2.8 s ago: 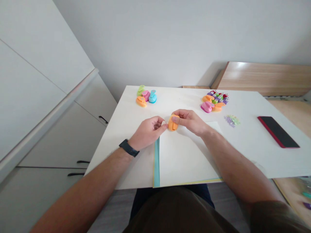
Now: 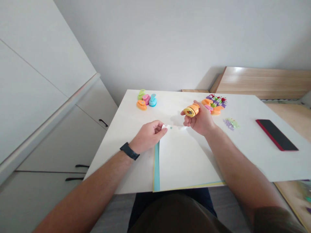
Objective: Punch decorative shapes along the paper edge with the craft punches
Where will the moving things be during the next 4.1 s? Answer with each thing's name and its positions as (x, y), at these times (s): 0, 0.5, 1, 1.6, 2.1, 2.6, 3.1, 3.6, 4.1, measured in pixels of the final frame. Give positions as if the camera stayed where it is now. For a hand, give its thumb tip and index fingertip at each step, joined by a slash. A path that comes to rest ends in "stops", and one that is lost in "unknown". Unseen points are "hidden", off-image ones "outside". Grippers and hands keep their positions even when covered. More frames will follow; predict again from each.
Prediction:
left hand: (169, 130)/(166, 131) (169, 130)/(166, 132) (173, 145)/(171, 147) (172, 143)/(169, 145) (172, 142)/(169, 144) (171, 142)/(168, 143) stops
right hand: (193, 102)/(186, 113) (197, 96)/(188, 110) (186, 103)/(188, 108) (188, 106)/(190, 111) (179, 118)/(178, 119) (173, 127)/(172, 133) (172, 129)/(172, 135) (181, 120)/(182, 128) (221, 115)/(219, 122)

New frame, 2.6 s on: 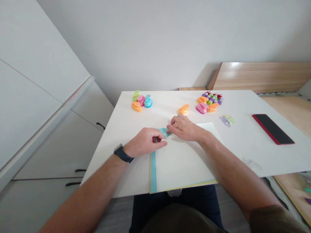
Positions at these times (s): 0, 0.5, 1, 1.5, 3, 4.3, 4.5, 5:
orange craft punch: (184, 109) (184, 109) (184, 109) (184, 109) (183, 109) (193, 107) stops
turquoise craft punch: (148, 102) (148, 102) (148, 102) (148, 102) (148, 102) (148, 101) (151, 99) (175, 113)
left hand: (167, 143)/(164, 144) (166, 143)/(163, 144) (166, 142)/(163, 144) (166, 141)/(162, 142) (166, 137)/(161, 139) (163, 138)/(157, 141) (164, 137)/(158, 141) (165, 137)/(159, 140)
right hand: (168, 127)/(169, 134) (167, 129)/(168, 135) (176, 120)/(178, 127) (217, 113)/(216, 120) (186, 111)/(187, 105) (146, 99)/(150, 98) (150, 98)/(155, 95) (182, 109)/(176, 107)

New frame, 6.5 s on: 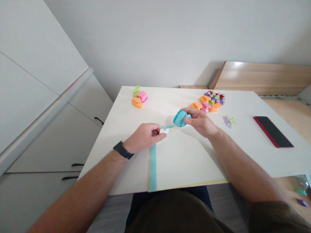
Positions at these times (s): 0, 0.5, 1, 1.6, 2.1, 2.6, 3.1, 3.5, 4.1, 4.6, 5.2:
turquoise craft punch: (181, 118) (181, 118) (181, 119) (181, 118) (178, 121) (177, 123) (176, 126) stops
right hand: (185, 119)/(180, 115) (185, 122)/(182, 113) (185, 122)/(183, 114) (183, 124)/(180, 114) (182, 127)/(176, 115) (181, 129)/(175, 117) (179, 132)/(173, 122) (178, 132)/(174, 124) (178, 131)/(175, 126) stops

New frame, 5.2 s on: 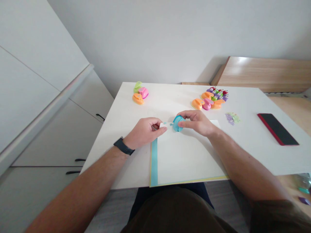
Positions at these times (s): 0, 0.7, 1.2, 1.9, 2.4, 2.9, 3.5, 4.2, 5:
turquoise craft punch: (178, 123) (180, 118) (187, 108) (188, 107) (188, 106) (187, 107) (180, 111) stops
left hand: (167, 129)/(164, 130) (167, 129)/(163, 131) (167, 129)/(163, 131) (166, 126)/(160, 130) (167, 130)/(163, 132) (170, 137)/(167, 140) stops
right hand: (178, 125)/(176, 123) (180, 121)/(179, 116) (188, 105)/(187, 106) (191, 103)/(187, 105) (195, 98)/(189, 107) (193, 100)/(187, 107) (182, 105)/(183, 108) (183, 104)/(184, 102) (198, 116)/(195, 121)

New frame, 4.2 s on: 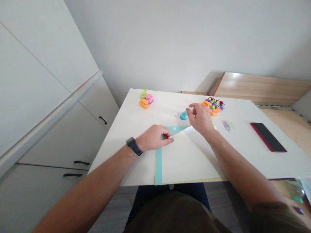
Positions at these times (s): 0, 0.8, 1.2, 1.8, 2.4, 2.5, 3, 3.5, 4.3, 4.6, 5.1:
turquoise craft punch: (184, 116) (184, 116) (184, 116) (184, 116) (187, 114) (188, 114) (189, 109) (194, 107) stops
orange craft punch: (144, 104) (144, 104) (144, 104) (144, 104) (144, 104) (144, 104) (144, 104) (144, 104) (171, 105) (188, 113) (192, 114)
left hand: (173, 140)/(170, 142) (172, 140)/(170, 142) (172, 139)/(169, 140) (172, 138)/(168, 140) (172, 137)/(168, 140) (172, 137)/(167, 140) (171, 137)/(167, 140) (171, 136)/(164, 139) (172, 137)/(166, 140) (172, 136)/(167, 139) (172, 133)/(167, 136)
right hand: (186, 111)/(187, 109) (199, 121)/(196, 126) (221, 120)/(221, 127) (210, 115)/(208, 117) (186, 112)/(187, 108) (189, 111)/(189, 107) (184, 107)/(185, 103) (141, 101)/(150, 105) (176, 99)/(174, 102) (195, 107)/(191, 109) (201, 108)/(197, 109)

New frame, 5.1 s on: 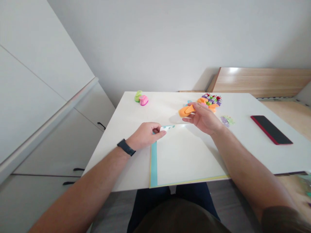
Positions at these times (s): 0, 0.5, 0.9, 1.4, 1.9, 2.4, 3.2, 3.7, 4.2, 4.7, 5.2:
orange craft punch: (186, 111) (187, 113) (187, 113) (185, 112) (185, 114) (183, 117) (182, 121) (181, 122) stops
right hand: (194, 103)/(190, 105) (191, 106)/(188, 108) (194, 104)/(186, 108) (189, 110)/(185, 109) (187, 113)/(182, 110) (184, 118)/(181, 116) (182, 122)/(177, 119) (181, 124)/(179, 122) stops

